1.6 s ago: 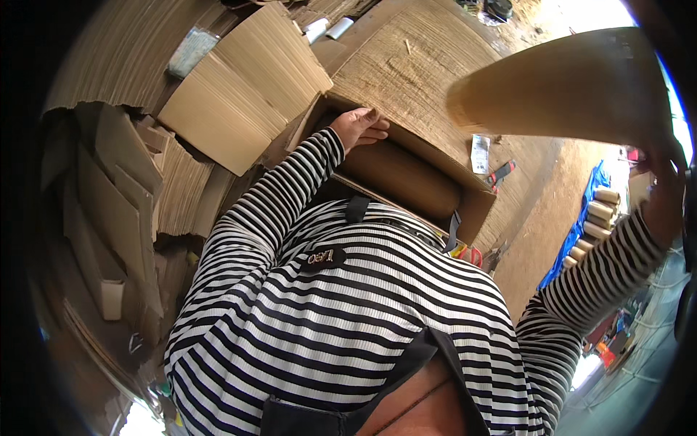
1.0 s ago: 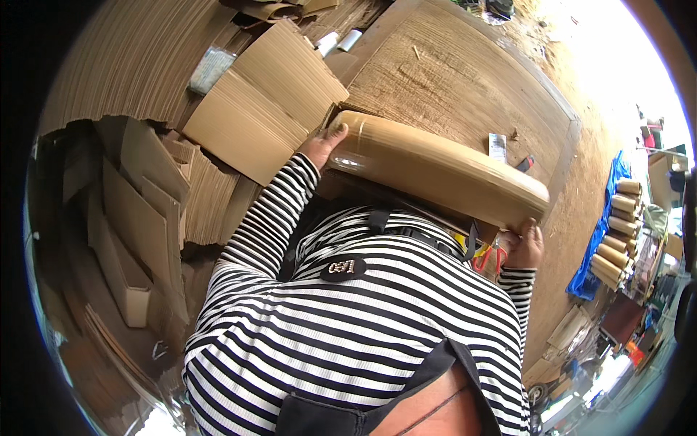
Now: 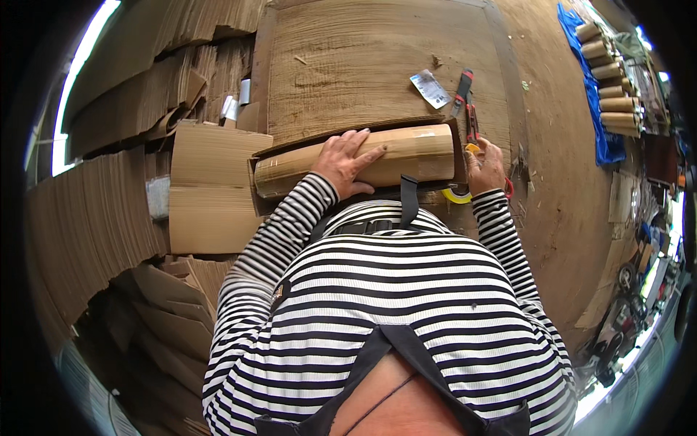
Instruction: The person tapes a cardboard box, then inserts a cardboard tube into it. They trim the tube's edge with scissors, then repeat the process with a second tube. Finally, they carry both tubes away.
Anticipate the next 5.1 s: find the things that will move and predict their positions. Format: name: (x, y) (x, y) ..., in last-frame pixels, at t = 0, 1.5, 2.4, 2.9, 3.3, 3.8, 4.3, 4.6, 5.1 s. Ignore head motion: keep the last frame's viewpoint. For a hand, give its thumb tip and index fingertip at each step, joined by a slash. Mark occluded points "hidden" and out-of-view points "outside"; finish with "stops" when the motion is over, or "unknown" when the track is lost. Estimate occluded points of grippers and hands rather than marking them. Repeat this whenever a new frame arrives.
taped cardboard tube: (357, 161) (361, 157) (361, 166) (359, 161) (348, 162) (353, 159) (394, 178) (457, 213) (533, 293)
long open cardboard box: (357, 166) (360, 167) (361, 169) (361, 165) (352, 169) (354, 164) (397, 187) (464, 227) (537, 306)
left hand: (371, 189)/(383, 146) (285, 168)/(262, 168) (274, 166)/(263, 158) (258, 161)/(252, 156) (251, 206)/(246, 194) (260, 202)/(256, 201) (247, 161)/(247, 158) (314, 145)/(318, 138) (521, 214)/(523, 205)
right hand: (469, 151)/(480, 139) (448, 145)/(462, 126) (437, 150)/(456, 134) (446, 153)/(451, 141) (448, 166)/(451, 162) (453, 144)/(463, 130) (483, 238)/(485, 231) (502, 285)/(501, 278) (507, 354)/(508, 349)

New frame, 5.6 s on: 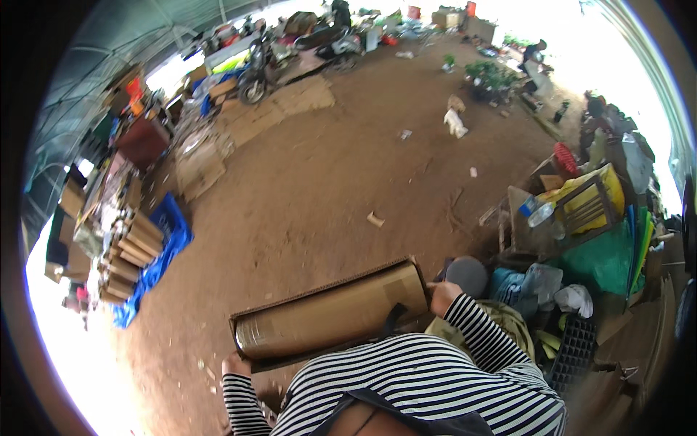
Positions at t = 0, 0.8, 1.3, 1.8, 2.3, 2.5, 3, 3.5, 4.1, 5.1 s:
taped cardboard tube: (330, 313) (412, 163) (458, 125) (487, 108) (508, 97) (514, 98) (533, 94) (543, 91) (547, 86) (559, 81)
long open cardboard box: (330, 316) (411, 164) (457, 126) (487, 109) (508, 97) (514, 98) (533, 94) (543, 92) (547, 86) (559, 82)
left hand: (244, 359)/(240, 352) (321, 164)/(317, 166) (393, 110)/(391, 112) (442, 85)/(441, 87) (469, 76)/(469, 78) (477, 76)/(477, 78) (504, 75)/(502, 78) (517, 74)/(515, 76) (522, 74)/(521, 76) (538, 66)/(538, 68)
right hand: (424, 296)/(414, 291) (479, 191)/(477, 190) (509, 153)/(508, 154) (523, 139)/(524, 142) (541, 124)/(541, 126) (546, 124)/(546, 126) (561, 117)/(561, 118) (567, 113)/(567, 113) (572, 102)/(572, 103) (577, 98)/(577, 98)

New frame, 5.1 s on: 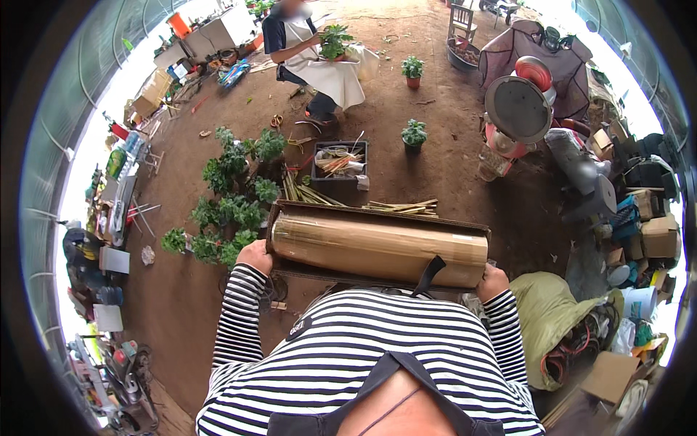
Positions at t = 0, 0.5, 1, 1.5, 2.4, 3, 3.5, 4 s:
taped cardboard tube: (379, 246) (414, 172) (414, 87) (394, 54) (399, 19) (393, 1) outside outside
long open cardboard box: (379, 249) (414, 173) (414, 88) (394, 54) (400, 19) (393, 1) outside outside
left hand: (271, 252)/(276, 246) (318, 167)/(322, 166) (343, 84)/(345, 87) (322, 61)/(323, 62) (351, 20)/(350, 23) (351, 4)/(351, 6) outside outside
right hand: (477, 276)/(475, 267) (503, 208)/(497, 200) (489, 115)/(485, 113) (461, 63)/(458, 64) (450, 25)/(447, 27) (435, 5)/(434, 6) outside outside

